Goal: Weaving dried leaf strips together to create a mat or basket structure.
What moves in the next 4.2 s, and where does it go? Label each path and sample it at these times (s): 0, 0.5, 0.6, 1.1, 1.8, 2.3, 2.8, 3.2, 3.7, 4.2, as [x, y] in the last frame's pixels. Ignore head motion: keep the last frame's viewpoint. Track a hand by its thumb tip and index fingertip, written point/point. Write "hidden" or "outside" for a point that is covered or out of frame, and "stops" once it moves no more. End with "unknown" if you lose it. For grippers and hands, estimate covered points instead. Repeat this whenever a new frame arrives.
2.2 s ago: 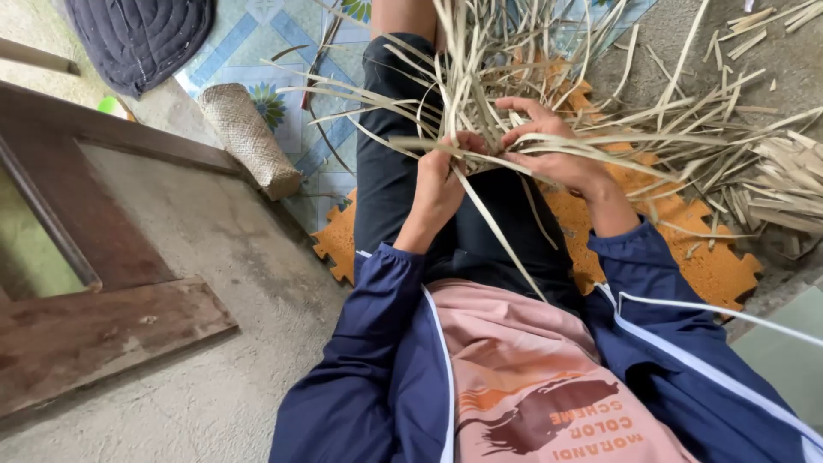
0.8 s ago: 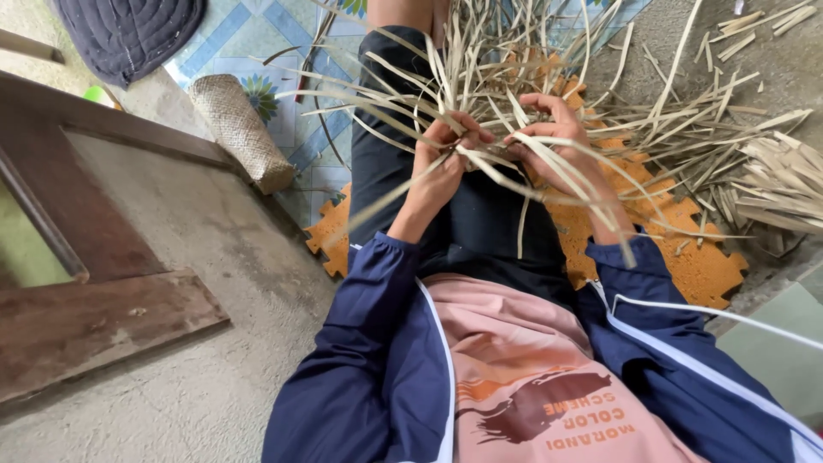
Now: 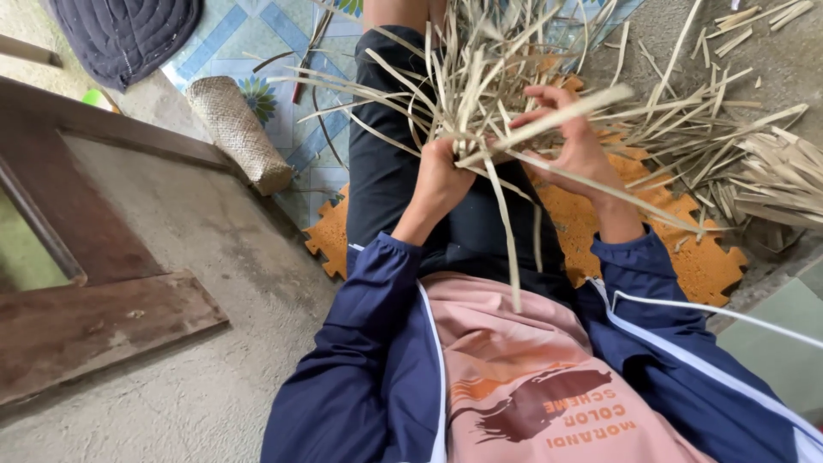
partly woven dried-leaf basket: [486, 118] [480, 123] [477, 123] [481, 125] [482, 126] [477, 136] [489, 158] [490, 154] [486, 166] [486, 113]
left hand: [485, 155]/[490, 149] [490, 165]/[496, 159] [485, 166]/[489, 159] [478, 149]/[494, 137] [490, 147]/[491, 154] [509, 176]/[514, 155] [574, 244]/[560, 221] [545, 298]/[576, 275] [481, 133]/[491, 95] [466, 160]/[455, 147]
right hand: [513, 158]/[524, 95] [477, 131]/[469, 109] [484, 125]/[482, 111] [472, 129]/[487, 127] [494, 147]/[495, 136] [519, 208]/[498, 194] [536, 203]/[533, 206] [487, 215]/[482, 221] [496, 235]/[477, 215] [485, 160]/[467, 142]

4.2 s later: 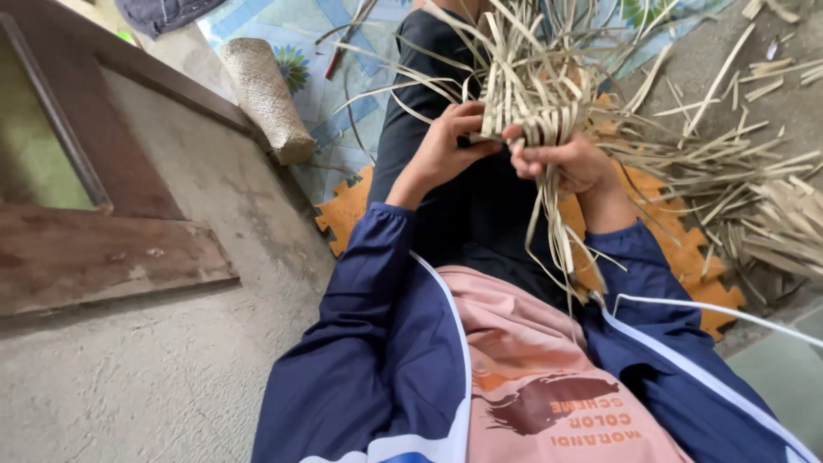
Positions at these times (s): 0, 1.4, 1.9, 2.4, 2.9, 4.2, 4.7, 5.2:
left hand: [505, 149]/[496, 135] [495, 138]/[485, 115] [499, 154]/[504, 130] [500, 149]/[500, 124] [504, 147]/[495, 128] [495, 130]/[503, 131] [500, 144]/[511, 122] [501, 145]/[510, 126]
right hand: [523, 152]/[509, 131] [519, 147]/[523, 112] [509, 144]/[511, 142] [513, 138]/[520, 141] [513, 141]/[517, 144] [509, 137]/[514, 131] [511, 135]/[515, 126] [514, 138]/[520, 132]

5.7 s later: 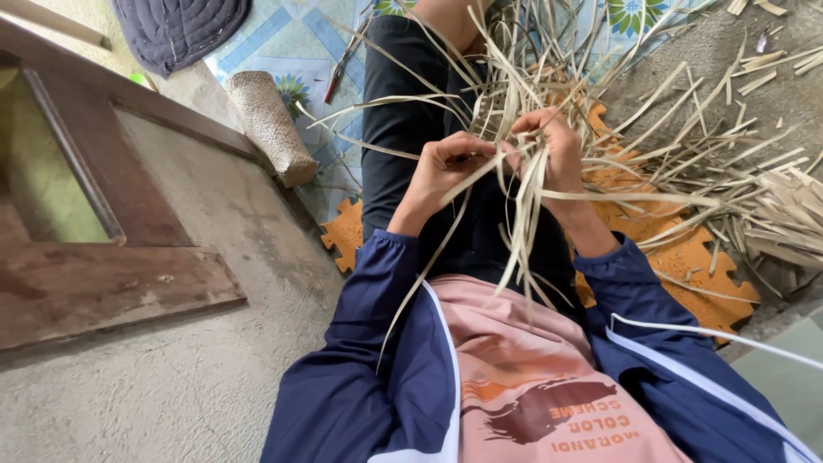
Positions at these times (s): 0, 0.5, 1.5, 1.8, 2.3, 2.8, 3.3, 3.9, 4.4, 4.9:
partly woven dried-leaf basket: [517, 118] [518, 119] [525, 136] [527, 140] [528, 139] [530, 132] [520, 130] [523, 134] [527, 129] [529, 139]
left hand: [489, 163]/[498, 148] [493, 158]/[501, 132] [497, 162]/[493, 148] [506, 174]/[495, 147] [495, 155]/[480, 151] [503, 156]/[489, 154] [488, 161]/[484, 168] [502, 168]/[489, 181] [509, 156]/[477, 174] [517, 191]/[478, 178]
right hand: [500, 144]/[514, 131] [488, 152]/[499, 145] [507, 192]/[505, 190] [511, 197]/[509, 195] [507, 194]/[499, 190] [514, 186]/[504, 187] [497, 163]/[499, 160] [500, 191]/[493, 189] [586, 183]/[569, 167] [542, 160]/[549, 178]

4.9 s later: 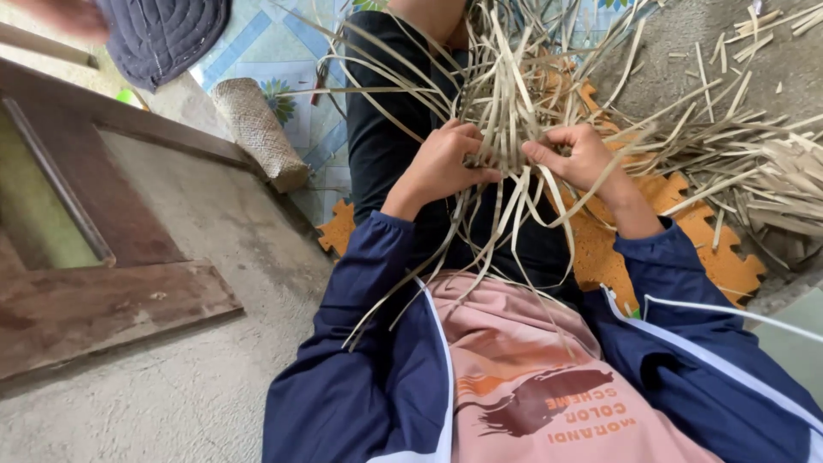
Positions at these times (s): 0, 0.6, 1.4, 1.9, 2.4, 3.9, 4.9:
partly woven dried-leaf basket: [512, 126] [517, 121] [513, 110] [509, 105] [506, 104] [504, 120] [502, 119]
left hand: [502, 180]/[462, 169] [545, 157]/[486, 152] [533, 136]/[510, 140] [510, 137]/[467, 148] [513, 139]/[460, 142] [482, 102]/[481, 107] [545, 158]/[545, 155]
right hand: [527, 147]/[536, 164] [517, 173]/[528, 169] [518, 156]/[531, 156] [506, 153]/[516, 155] [530, 121]/[529, 135] [556, 155]/[549, 152] [546, 143]/[542, 137]

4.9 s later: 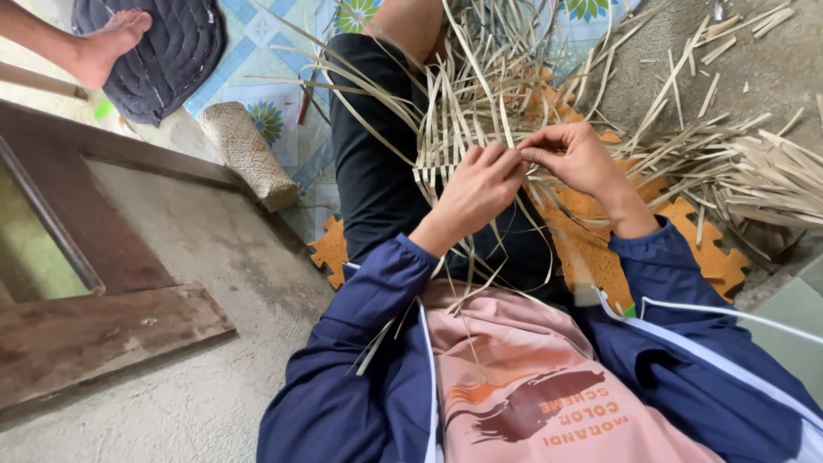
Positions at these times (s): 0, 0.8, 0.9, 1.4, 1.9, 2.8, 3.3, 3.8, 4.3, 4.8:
partly woven dried-leaf basket: [476, 135] [464, 137] [460, 131] [500, 97] [469, 128] [476, 123] [480, 125] [484, 131] [488, 133] [491, 131]
left hand: [520, 169]/[519, 167] [545, 328]/[588, 285] [536, 310]/[569, 271] [480, 222]/[490, 201] [423, 165]/[418, 182] [435, 170]/[436, 177] [441, 174]/[447, 183] [446, 166]/[448, 183] [475, 179]/[465, 188] [478, 183]/[471, 186]
right hand: [522, 154]/[517, 149] [513, 161]/[514, 156] [512, 158]/[513, 148] [574, 143]/[585, 131] [535, 166]/[517, 169] [543, 152]/[503, 176] [501, 159]/[504, 174] [501, 178]/[495, 179] [498, 188]/[501, 180] [515, 175]/[509, 181]

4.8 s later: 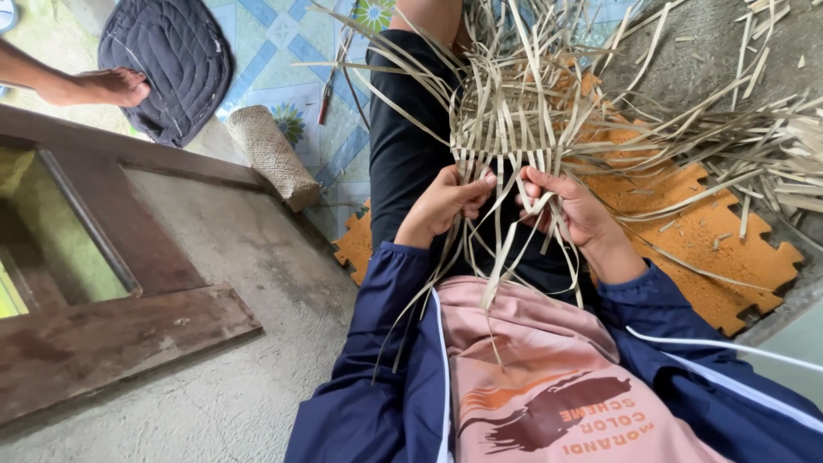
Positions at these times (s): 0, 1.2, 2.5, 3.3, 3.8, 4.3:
right hand: [533, 169]/[526, 175] [509, 176]/[509, 174] [505, 192]/[506, 181] [545, 156]/[541, 167] [533, 162]/[528, 169] [518, 148]/[521, 180]

